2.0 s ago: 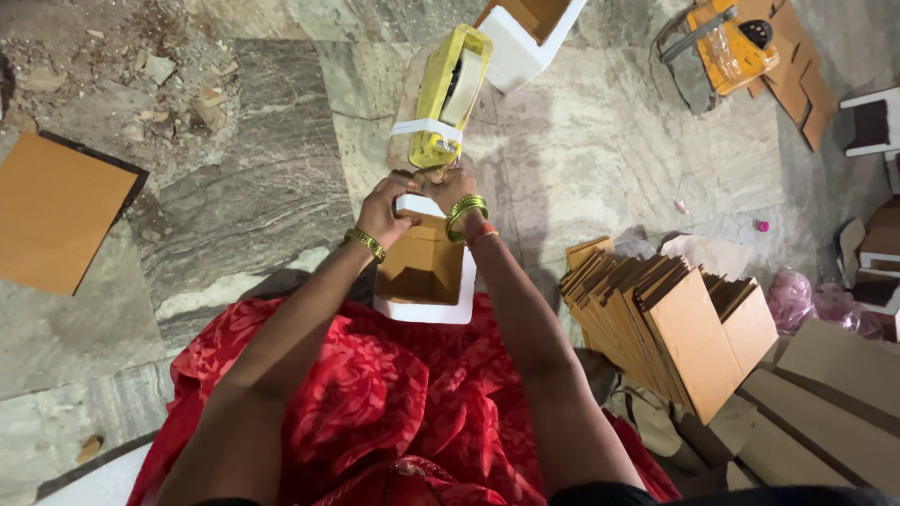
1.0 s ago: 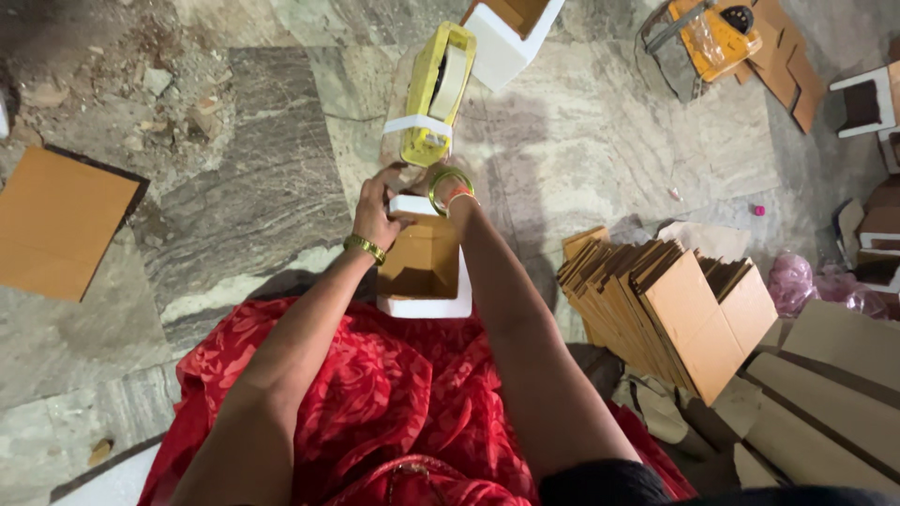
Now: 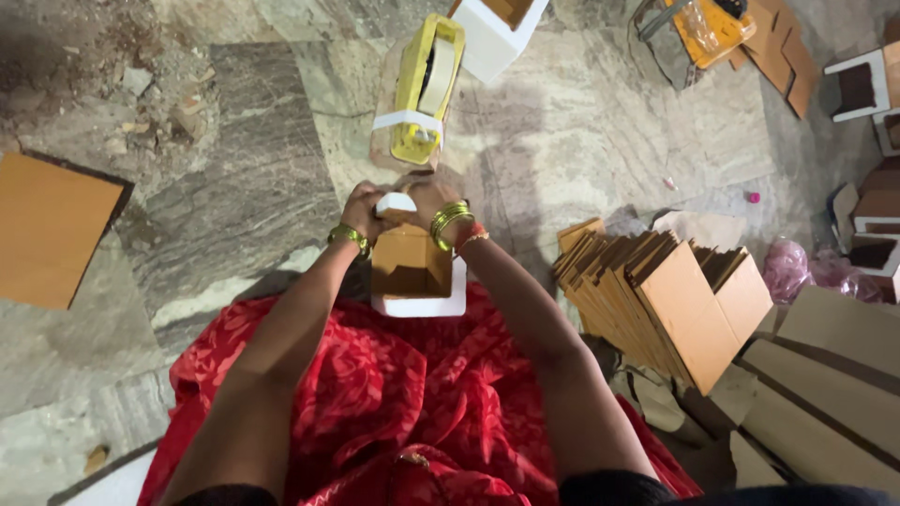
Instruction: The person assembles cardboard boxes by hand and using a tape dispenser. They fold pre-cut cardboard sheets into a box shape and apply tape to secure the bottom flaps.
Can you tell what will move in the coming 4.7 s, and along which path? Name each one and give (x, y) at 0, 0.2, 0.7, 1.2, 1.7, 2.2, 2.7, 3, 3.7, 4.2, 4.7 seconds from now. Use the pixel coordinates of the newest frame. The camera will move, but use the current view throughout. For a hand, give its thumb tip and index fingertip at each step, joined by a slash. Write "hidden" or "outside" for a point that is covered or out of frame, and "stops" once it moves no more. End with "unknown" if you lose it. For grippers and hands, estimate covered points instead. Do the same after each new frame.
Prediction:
white foam box with cardboard lining: (416, 260) (416, 234) (399, 238) (396, 232) (393, 231) (391, 229) (390, 227) (389, 231) (379, 237) (385, 235) (391, 243)
left hand: (398, 209)/(388, 192) (401, 217)/(395, 193) (390, 211)/(395, 193) (407, 206)/(407, 184) (398, 208)/(405, 180) (394, 207)/(405, 179) (391, 209)/(404, 180) (381, 204)/(406, 182) (374, 209)/(401, 194) (383, 209)/(403, 199) (385, 216)/(401, 201)
right hand: (399, 220)/(398, 196) (432, 206)/(444, 189) (429, 213)/(433, 180) (421, 212)/(419, 191) (437, 120)/(437, 122) (425, 243)/(433, 223) (404, 214)/(399, 213) (393, 236)/(391, 233) (426, 160)/(420, 156) (420, 161)/(420, 162) (416, 197)/(417, 200)

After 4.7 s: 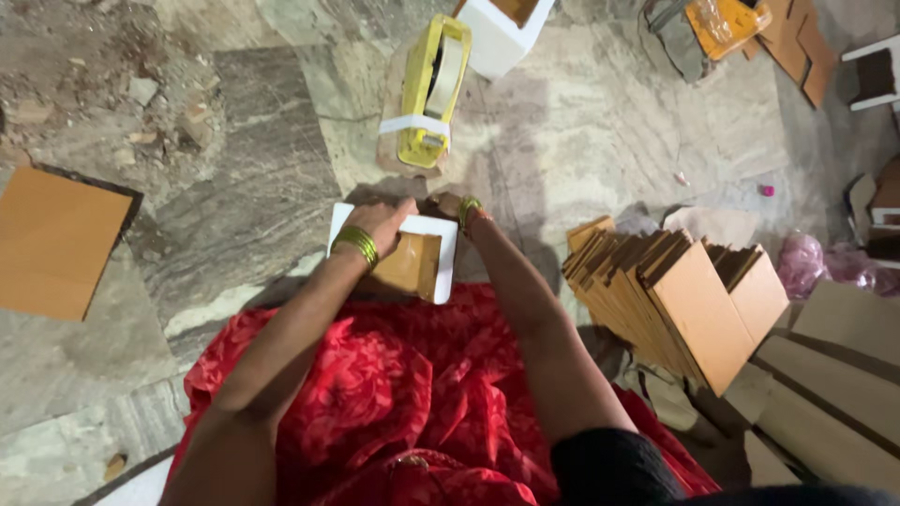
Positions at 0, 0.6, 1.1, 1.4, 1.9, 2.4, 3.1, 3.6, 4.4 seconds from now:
white foam box with cardboard lining: (398, 256) (400, 252) (420, 257) (415, 257) (404, 252) (513, 234) (465, 272) (477, 278) (463, 262)
L-shaped brown cardboard sheet: (53, 242) (53, 242) (53, 242) (53, 242) (34, 253) (340, 201) (397, 234) stops
left hand: (391, 229)/(407, 213) (400, 217)/(413, 205) (414, 214)/(420, 202) (247, 156)/(175, 106) (84, 195)/(19, 189) (262, 203)/(235, 182) (373, 253)/(363, 232) (362, 240)/(356, 225) (371, 244)/(362, 225)
right hand: (421, 206)/(422, 209) (425, 225)/(430, 213) (431, 227)/(435, 209) (437, 232)/(437, 213) (434, 227)/(432, 206) (545, 223)/(575, 206) (484, 256)/(488, 233) (502, 258)/(497, 237) (484, 239)/(482, 222)

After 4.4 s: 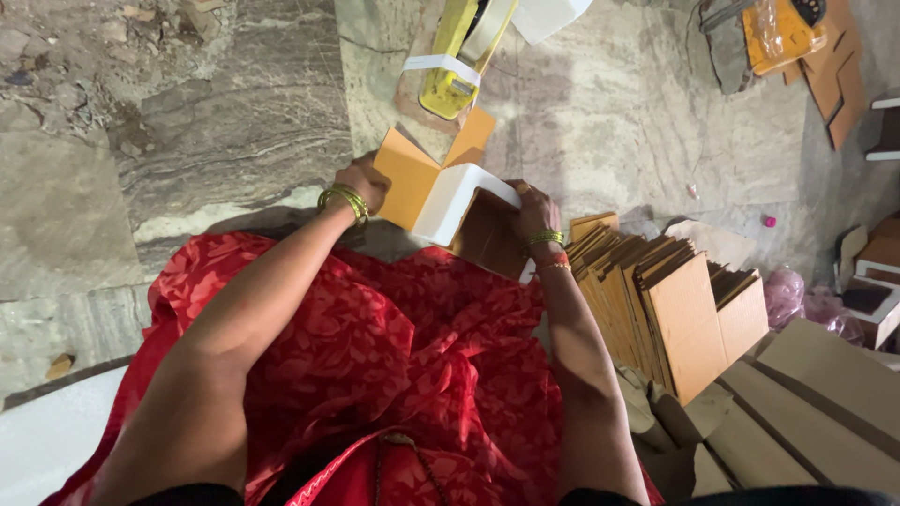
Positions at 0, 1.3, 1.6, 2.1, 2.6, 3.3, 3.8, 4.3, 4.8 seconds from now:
white foam box with cardboard lining: (477, 222) (489, 214) (483, 218) (484, 221) (493, 224) (487, 230) (469, 219) (455, 209) (453, 206)
L-shaped brown cardboard sheet: (413, 179) (414, 182) (414, 179) (468, 150) (466, 141) (468, 166) (455, 155) (448, 148) (448, 145)
left hand: (385, 183)/(380, 161) (383, 187)/(373, 166) (384, 185)/(377, 171) (441, 202)/(435, 180) (454, 218)/(453, 161) (450, 217)/(452, 165) (431, 197)/(432, 130) (422, 180)/(424, 126) (422, 178)/(431, 129)
right hand: (503, 203)/(505, 185) (525, 196)/(523, 174) (521, 196)/(514, 180) (524, 201)/(511, 183) (506, 168)/(510, 151) (473, 168)/(494, 163) (445, 179)/(448, 146) (455, 195)/(459, 168) (439, 182)/(442, 152)

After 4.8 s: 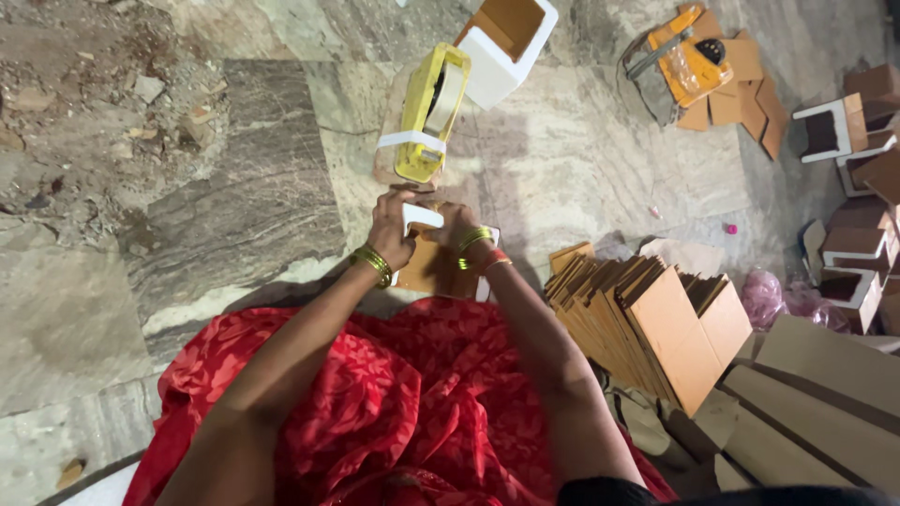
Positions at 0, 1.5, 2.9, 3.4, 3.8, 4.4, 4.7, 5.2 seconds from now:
white foam box with cardboard lining: (440, 256) (443, 244) (432, 260) (424, 266) (421, 272) (433, 266) (420, 250) (419, 267)
left hand: (408, 235)/(409, 191) (403, 224)/(407, 187) (396, 243)/(405, 202) (394, 246)/(403, 207) (394, 248)/(405, 212) (415, 238)/(427, 187) (389, 233)/(385, 207) (409, 222)/(421, 197)
right hand: (424, 237)/(422, 209) (414, 250)/(420, 246) (432, 174)/(428, 175) (411, 214)/(408, 208) (425, 237)/(430, 223) (414, 226)/(433, 222) (436, 228)/(450, 223) (442, 148)/(451, 156)

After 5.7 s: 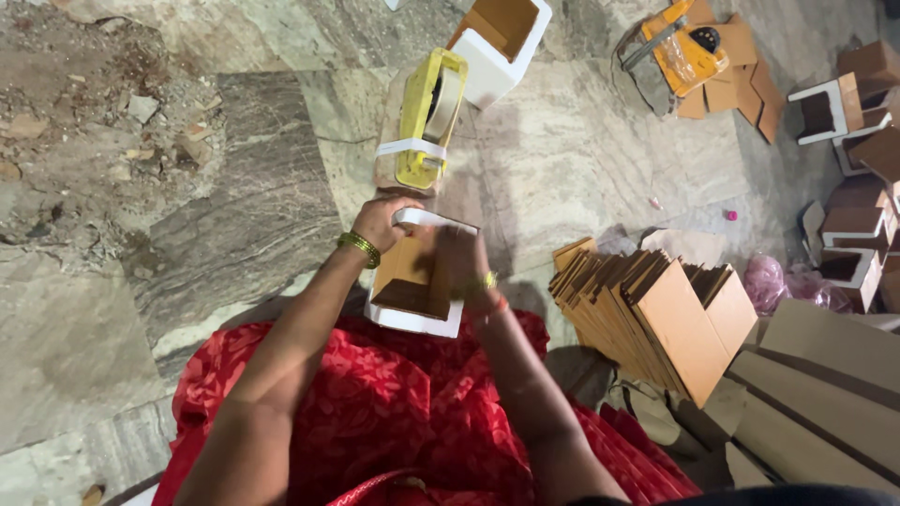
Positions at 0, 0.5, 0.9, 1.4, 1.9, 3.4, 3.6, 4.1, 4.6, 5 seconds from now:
white foam box with cardboard lining: (419, 273) (422, 277) (420, 276) (415, 284) (414, 284) (405, 263) (406, 260) (411, 254) stops
left hand: (408, 230)/(419, 206) (401, 244)/(422, 214) (408, 243)/(405, 212) (408, 248)/(407, 217) (411, 247)/(393, 213) (405, 233)/(413, 220) (393, 219)/(392, 217) (400, 232)/(418, 207) stops
right hand: (433, 231)/(430, 232) (414, 239)/(410, 240) (403, 259)/(407, 262) (429, 185)/(423, 188) (402, 220)/(411, 208) (430, 229)/(448, 228) (437, 224)/(452, 218) (434, 146)/(434, 155) (441, 249)/(440, 245) (431, 257)/(430, 252)

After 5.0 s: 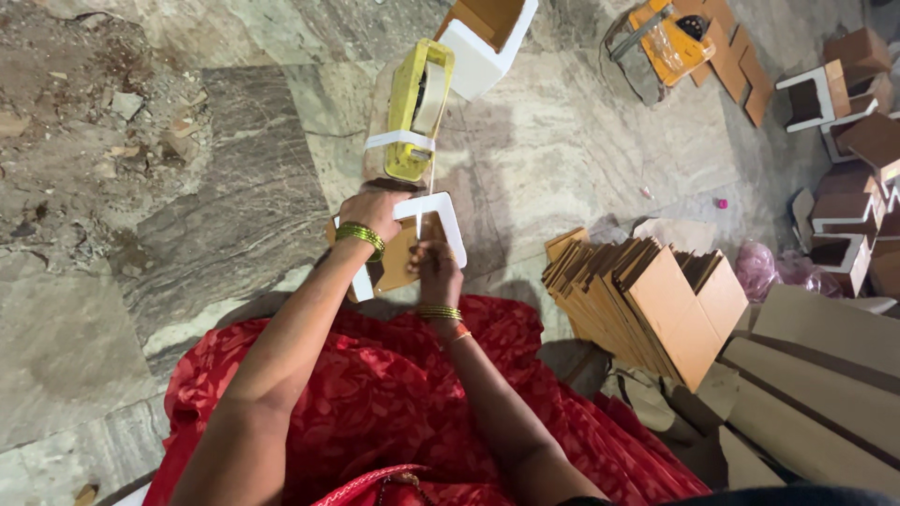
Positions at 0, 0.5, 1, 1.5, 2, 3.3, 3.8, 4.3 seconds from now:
white foam box with cardboard lining: (401, 246) (402, 245) (392, 245) (383, 246) (381, 248) (375, 254) (367, 240) (413, 279)
L-shaped brown cardboard sheet: (332, 233) hidden hidden hidden hidden hidden (389, 187) (447, 276)
left hand: (395, 223)/(409, 196) (413, 233)/(411, 200) (399, 223)/(404, 198) (391, 223)/(400, 200) (390, 226)/(398, 204) (380, 212)/(398, 179) (286, 198)/(265, 173) (413, 338)/(435, 305)
right hand: (424, 252)/(422, 247) (406, 232)/(404, 231) (419, 234)/(418, 241) (416, 176)/(412, 174) (415, 166)/(409, 164) (424, 190)/(425, 181) (396, 239)/(413, 218) (465, 244)/(470, 242)

